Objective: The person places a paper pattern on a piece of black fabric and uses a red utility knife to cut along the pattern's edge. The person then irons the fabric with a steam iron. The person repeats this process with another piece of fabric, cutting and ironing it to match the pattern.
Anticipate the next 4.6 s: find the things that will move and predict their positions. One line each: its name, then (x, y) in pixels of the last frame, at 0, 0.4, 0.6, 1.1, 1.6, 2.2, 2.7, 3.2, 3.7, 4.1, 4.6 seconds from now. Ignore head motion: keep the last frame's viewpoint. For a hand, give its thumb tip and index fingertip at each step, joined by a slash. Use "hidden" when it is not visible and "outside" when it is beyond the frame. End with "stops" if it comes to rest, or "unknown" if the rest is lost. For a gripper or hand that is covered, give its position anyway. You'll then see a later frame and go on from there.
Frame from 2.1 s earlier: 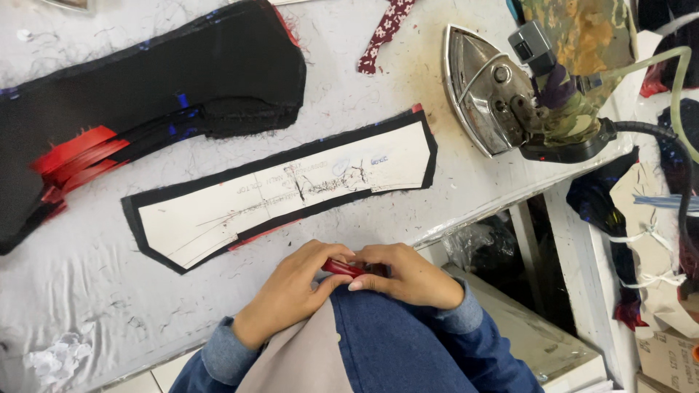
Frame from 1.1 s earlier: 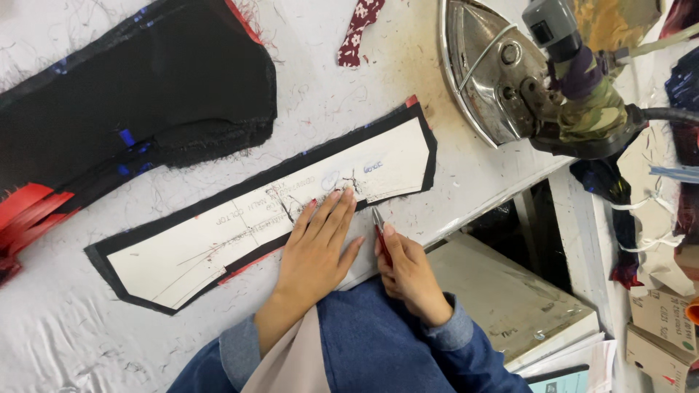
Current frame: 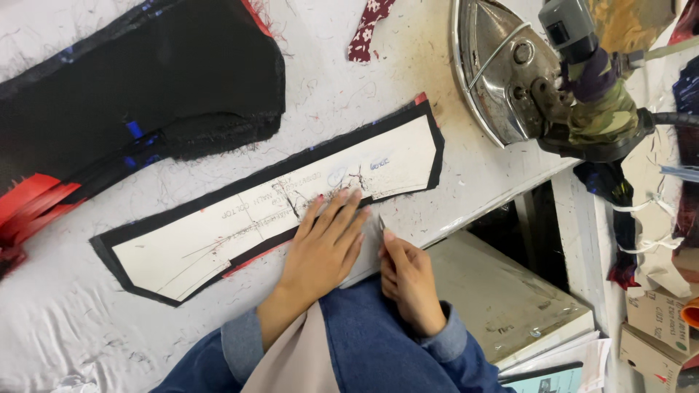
red thread snips: (382, 229) (328, 266) (281, 290) (256, 283) (254, 281) (256, 278) (257, 278) (258, 287) (175, 309) stops
left hand: (364, 236)/(370, 207) (272, 303)/(276, 287) (225, 297)/(209, 274) (225, 293)/(202, 269) (222, 292)/(204, 272) (218, 295)/(214, 275) (220, 295)/(215, 276) (183, 306)/(184, 293) (257, 270)/(265, 262) (357, 227)/(336, 205) (350, 205)/(336, 209)
right hand: (389, 231)/(383, 259) (331, 263)/(314, 285) (281, 284)/(274, 315) (255, 280)/(250, 313) (249, 278)/(245, 310) (253, 275)/(253, 305) (251, 275)/(251, 306) (249, 300)/(256, 310) (371, 229)/(367, 224) (368, 195)/(371, 197) (551, 25)/(564, 35)

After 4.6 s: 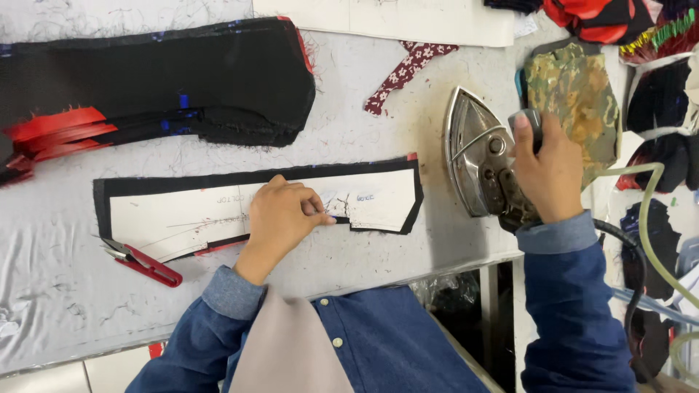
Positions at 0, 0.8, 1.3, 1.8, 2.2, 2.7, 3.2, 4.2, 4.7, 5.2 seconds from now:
red thread snips: (142, 262) (142, 262) (142, 262) (142, 262) (142, 262) (142, 262) (142, 262) (93, 260) (65, 259) (61, 262)
steam iron: (508, 164) (397, 239) (413, 226) (342, 244) (351, 237) (343, 248) (259, 242) (499, 169) stops
white paper collar pattern: (262, 210) (262, 210) (262, 210) (262, 210) (262, 210) (262, 210) (262, 210) (262, 210) (262, 210) (259, 269)
black printed fabric collar piece: (259, 178) (259, 178) (259, 178) (259, 178) (259, 178) (259, 178) (259, 178) (259, 178) (259, 178) (270, 202)
left hand: (333, 219)/(319, 218) (307, 224)/(290, 205) (274, 231)/(251, 205) (246, 204)/(242, 206) (228, 245)/(201, 222) (213, 236)/(195, 221) (100, 223)/(106, 218) (139, 268)/(118, 232) (118, 255)/(94, 239) (119, 217)/(90, 212)
right hand: (519, 119)/(529, 132) (348, 271)/(362, 237) (378, 229)/(397, 208) (290, 283)/(312, 256) (311, 278)/(320, 238) (313, 295)/(319, 256) (193, 290)/(199, 247) (484, 146)/(513, 129) (339, 191)/(354, 179) (366, 236)/(357, 212)

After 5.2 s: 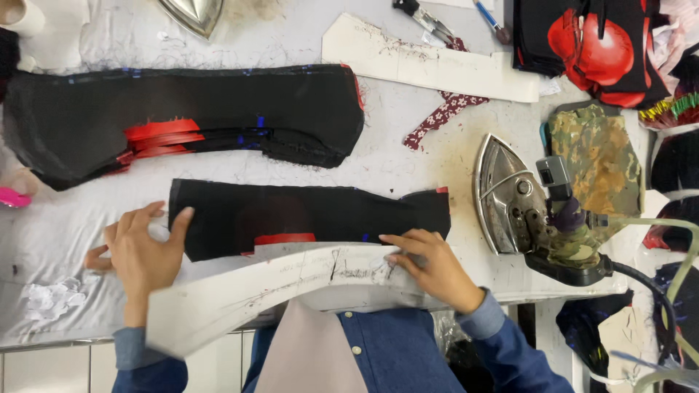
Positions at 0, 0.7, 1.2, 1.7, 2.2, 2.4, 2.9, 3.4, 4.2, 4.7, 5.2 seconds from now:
white paper collar pattern: (289, 278) (169, 321) stops
black printed fabric collar piece: (309, 216) (209, 98) (166, 103) stops
left hand: (185, 212)/(162, 206) (24, 94)/(32, 102) (53, 249)/(44, 230) outside outside outside outside outside outside outside outside
right hand: (396, 251)/(389, 230) (355, 84)/(365, 84) (139, 130)/(118, 111) outside outside outside outside outside outside outside outside

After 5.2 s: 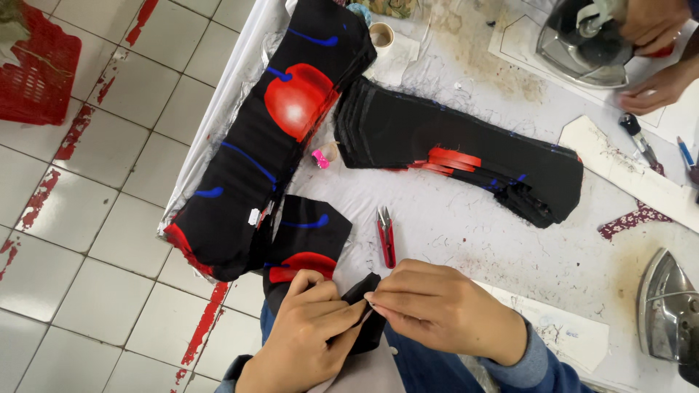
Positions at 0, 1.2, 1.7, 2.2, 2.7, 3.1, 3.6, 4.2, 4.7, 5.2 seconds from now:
white paper collar pattern: (524, 319) (524, 319) (524, 319) (524, 319) (524, 319) (524, 319) (488, 323) (473, 320) stops
black printed fabric collar piece: (306, 271) (310, 267) (304, 269) (293, 281) (259, 304) (232, 324) (432, 295) (591, 306) (535, 277) (546, 266)
small white sticker label: (368, 297) (368, 292) (361, 288) (390, 256) hidden hidden hidden hidden hidden hidden
left hand: (364, 309)/(367, 311) (367, 303)/(379, 292) (358, 305)/(337, 328) (304, 344)/(299, 349) unknown
right hand: (375, 307)/(367, 295) (375, 297)/(364, 288) (366, 291)/(366, 299) (389, 263)/(383, 265) (317, 253)/(316, 250) (449, 270)/(446, 263) (476, 303)/(497, 302) outside/(687, 314) (625, 326)/(646, 317) (656, 303)/(653, 307)

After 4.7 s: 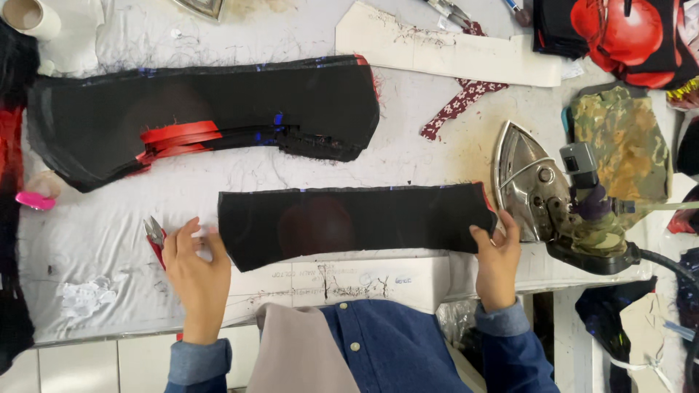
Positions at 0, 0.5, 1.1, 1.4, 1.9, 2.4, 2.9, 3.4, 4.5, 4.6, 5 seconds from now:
white paper collar pattern: (325, 284) (325, 284) (325, 284) (325, 284) (325, 284) (327, 280) (336, 209) (335, 213) (331, 212) (329, 210) (338, 210)
black printed fabric collar piece: (352, 221) (352, 206) (334, 213) (330, 211) (336, 183) stops
left hand: (209, 234)/(201, 223) (219, 203)/(210, 205) (211, 198)/(205, 202) (201, 198)/(187, 199) (201, 247)/(188, 235) (223, 279)/(197, 288) (223, 188)/(206, 203) (233, 193)/(208, 204) (218, 201)/(196, 204) (211, 213)/(182, 204) (216, 213)/(183, 212)
right hand: (474, 229)/(498, 208) (493, 192)/(493, 198) (463, 202)/(473, 210) (466, 203)/(478, 206) (450, 243)/(464, 235) (436, 285)/(454, 285) (442, 201)/(456, 191) (447, 214)/(465, 201) (433, 230)/(449, 212) (430, 229)/(446, 212) (430, 230)/(445, 218)

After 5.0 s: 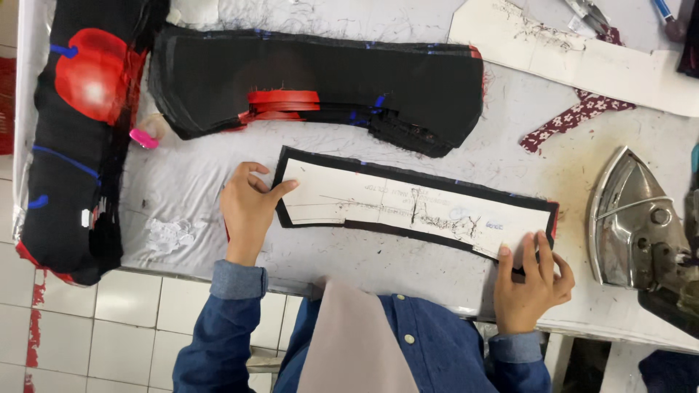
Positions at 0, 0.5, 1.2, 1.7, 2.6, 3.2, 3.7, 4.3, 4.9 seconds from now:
red thread snips: (244, 209) (244, 209) (244, 209) (245, 216) (528, 285) (528, 303) (475, 268) (475, 264) (479, 277)
left hand: (297, 183)/(266, 176) (300, 185)/(273, 178) (285, 195)/(251, 189) (259, 221)/(234, 208) (445, 261)/(449, 242) (475, 268)/(487, 237) (470, 265)/(488, 238) (472, 262)/(491, 235) (469, 260)/(484, 240)
right hand: (506, 247)/(526, 237) (510, 247)/(532, 237) (573, 284)/(586, 263) (515, 276)/(519, 255) (522, 279)/(511, 257) (541, 296)/(507, 293) (482, 262)/(457, 280) (481, 260)/(457, 278) (483, 273)/(462, 291)

